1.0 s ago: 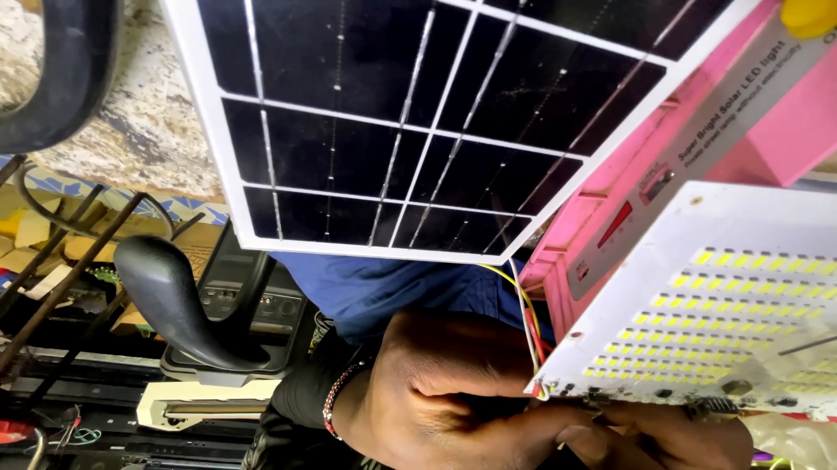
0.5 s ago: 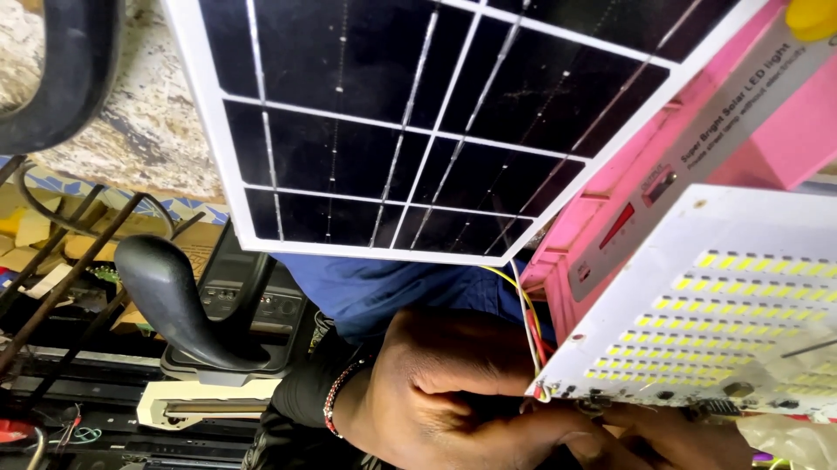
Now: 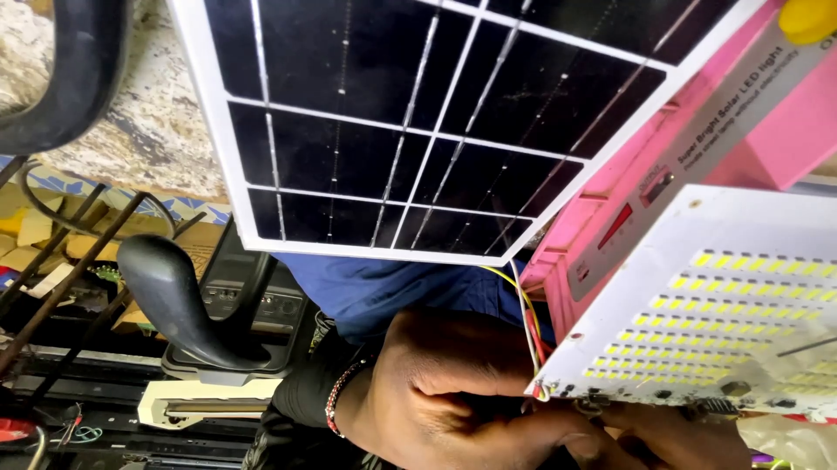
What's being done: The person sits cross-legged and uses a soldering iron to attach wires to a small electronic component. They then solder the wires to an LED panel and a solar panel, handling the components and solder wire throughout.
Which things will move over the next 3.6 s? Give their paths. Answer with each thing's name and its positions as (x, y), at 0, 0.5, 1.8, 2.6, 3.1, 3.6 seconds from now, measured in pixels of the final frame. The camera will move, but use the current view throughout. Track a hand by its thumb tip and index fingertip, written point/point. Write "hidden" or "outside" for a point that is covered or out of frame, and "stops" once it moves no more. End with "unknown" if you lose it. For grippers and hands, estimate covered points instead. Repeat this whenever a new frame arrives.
small electronic component with white sleeve: (588, 409) (588, 410) hidden outside outside (604, 442)
left hand: (583, 438)/(586, 404) (583, 433)/(587, 397) (584, 426)/(591, 408) outside outside outside
right hand: (582, 443)/(586, 417) (577, 447)/(590, 432) (591, 445)/(595, 426) outside outside (632, 435)/(636, 442)

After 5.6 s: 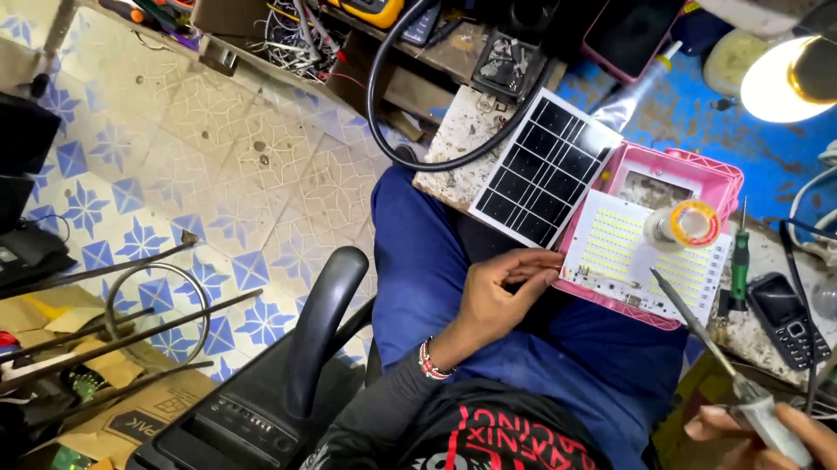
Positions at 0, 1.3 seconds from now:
soldering iron: (745, 389) (743, 431)
right hand: (759, 431)/(734, 413) outside/(765, 451)

